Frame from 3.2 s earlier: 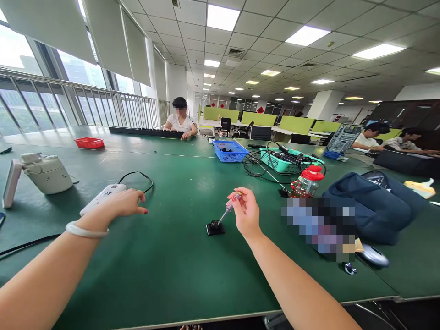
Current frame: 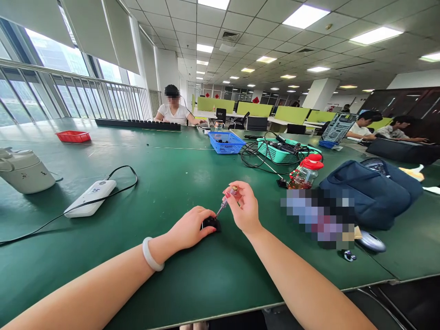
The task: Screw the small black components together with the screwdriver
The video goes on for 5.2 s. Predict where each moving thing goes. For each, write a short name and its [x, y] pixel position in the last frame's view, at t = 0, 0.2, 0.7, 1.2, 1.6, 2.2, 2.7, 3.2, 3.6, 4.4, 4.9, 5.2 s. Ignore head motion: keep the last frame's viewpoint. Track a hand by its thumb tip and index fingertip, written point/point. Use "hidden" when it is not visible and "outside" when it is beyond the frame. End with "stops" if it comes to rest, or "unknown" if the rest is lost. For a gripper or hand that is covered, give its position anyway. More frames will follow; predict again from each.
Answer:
left hand: [215, 230]/[216, 220] [212, 227]/[214, 218] [210, 226]/[212, 215] stops
right hand: [227, 193]/[229, 187] [225, 195]/[227, 189] [220, 200]/[222, 193] [215, 204]/[217, 205] [212, 206]/[216, 206] [212, 204]/[211, 204] [216, 200]/[215, 207] [213, 201]/[214, 209] [211, 203]/[212, 210] [212, 203]/[213, 207] [217, 198]/[216, 206] [218, 197]/[218, 207]

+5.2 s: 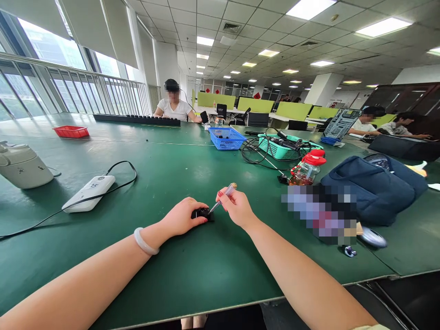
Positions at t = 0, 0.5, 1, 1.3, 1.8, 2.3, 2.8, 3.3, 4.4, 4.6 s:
pink-handled screwdriver: [221, 199] [223, 200] [223, 203] [217, 216] [197, 240] [225, 203] [227, 206] [212, 234] [232, 195] [230, 198]
right hand: [218, 192]/[218, 203] [219, 196]/[219, 206] [219, 201]/[219, 210] [211, 219]/[212, 225] [192, 242]/[199, 239] [215, 196]/[224, 210] [214, 196]/[224, 213] [198, 225]/[210, 231] [226, 180]/[229, 196] [224, 182]/[227, 199]

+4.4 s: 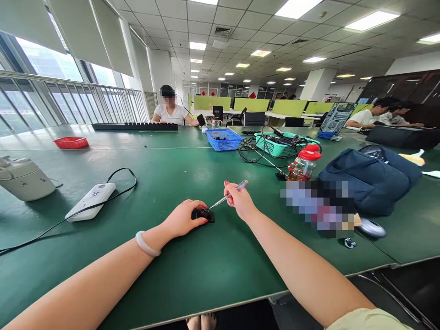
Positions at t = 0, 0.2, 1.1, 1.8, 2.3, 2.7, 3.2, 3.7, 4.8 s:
pink-handled screwdriver: [229, 194] [227, 197] [213, 225] [226, 197] [223, 189] [224, 190] [221, 194] stops
right hand: [222, 180]/[226, 196] [220, 182]/[224, 199] [200, 219]/[207, 226] [219, 184]/[224, 194] [217, 190]/[221, 188] [219, 187]/[227, 184] [216, 188]/[224, 187] [216, 188]/[223, 188] [218, 190]/[223, 192]

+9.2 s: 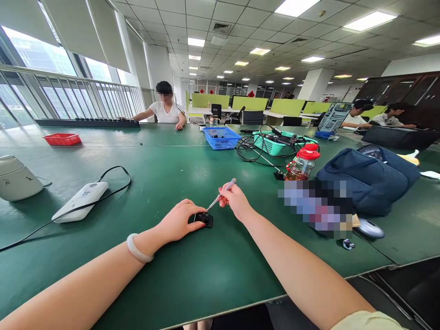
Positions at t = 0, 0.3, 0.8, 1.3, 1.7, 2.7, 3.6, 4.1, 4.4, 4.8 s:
pink-handled screwdriver: [221, 195] [221, 194] [220, 196] [219, 197] [218, 200] [221, 194] [220, 199] [219, 200] [214, 207] [208, 214]
right hand: [215, 188]/[222, 190] [214, 189]/[221, 191] [215, 188]/[222, 192] [214, 190]/[221, 193] [213, 191]/[220, 193] [216, 188]/[222, 190] [212, 198]/[218, 199] [211, 200]/[216, 201] [207, 212]/[211, 212] [204, 217]/[205, 222]

